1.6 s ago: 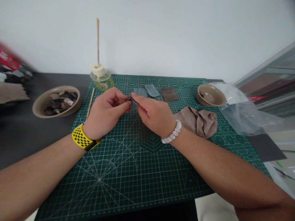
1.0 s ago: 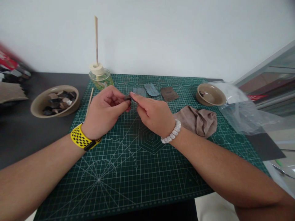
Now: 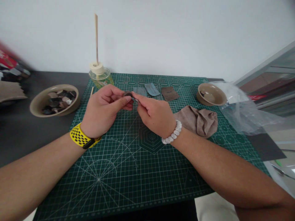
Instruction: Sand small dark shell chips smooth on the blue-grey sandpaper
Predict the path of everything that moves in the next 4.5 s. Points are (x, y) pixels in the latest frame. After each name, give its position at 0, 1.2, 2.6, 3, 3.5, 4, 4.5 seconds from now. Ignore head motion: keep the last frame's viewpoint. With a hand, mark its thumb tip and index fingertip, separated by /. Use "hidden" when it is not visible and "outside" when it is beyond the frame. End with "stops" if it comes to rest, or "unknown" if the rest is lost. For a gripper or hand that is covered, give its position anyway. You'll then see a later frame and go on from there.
small dark shell chip: (128, 95) (124, 92) (129, 100) (129, 98) (129, 98) (129, 101) hidden
left hand: (133, 99)/(124, 98) (129, 96)/(119, 96) (129, 103)/(126, 103) (132, 101)/(127, 102) (132, 102)/(127, 101) (131, 105)/(126, 103) (132, 106)/(126, 104)

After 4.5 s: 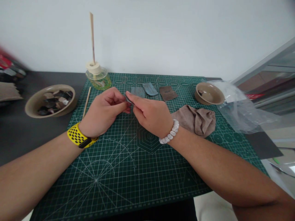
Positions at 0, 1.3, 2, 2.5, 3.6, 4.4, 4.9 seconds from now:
small dark shell chip: hidden hidden (125, 97) (124, 97) (119, 93) (126, 97) (128, 106)
grey sandpaper piece: (129, 100) (128, 100) (131, 100) (131, 100) (134, 105) (133, 119) (133, 119)
left hand: (130, 106)/(123, 104) (130, 104)/(122, 106) (130, 101)/(121, 102) (131, 101)/(121, 102) (124, 97)/(114, 96) (131, 105)/(125, 96) (129, 111)/(129, 99)
right hand: (137, 105)/(123, 92) (136, 105)/(121, 92) (138, 104)/(124, 92) (137, 104)/(124, 93) (135, 105)/(132, 89) (129, 105)/(128, 98) (129, 106)/(134, 104)

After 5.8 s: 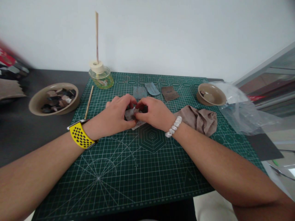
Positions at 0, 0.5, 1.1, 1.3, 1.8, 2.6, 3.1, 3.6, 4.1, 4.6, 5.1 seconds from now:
left hand: (134, 120)/(135, 108) (134, 121)/(135, 108) (133, 121)/(134, 111) (133, 120)/(133, 109) (133, 120)/(132, 109) (133, 119)/(132, 108) (135, 123)/(132, 110) (135, 123)/(131, 110) stops
right hand: (137, 115)/(135, 111) (137, 118)/(136, 115) (138, 118)/(136, 113) (135, 115)/(135, 113) (137, 116)/(136, 113) (134, 116)/(133, 112) (136, 116)/(134, 112) (135, 119)/(135, 114) (135, 120)/(135, 116) (136, 121)/(135, 117) (134, 117)/(134, 114)

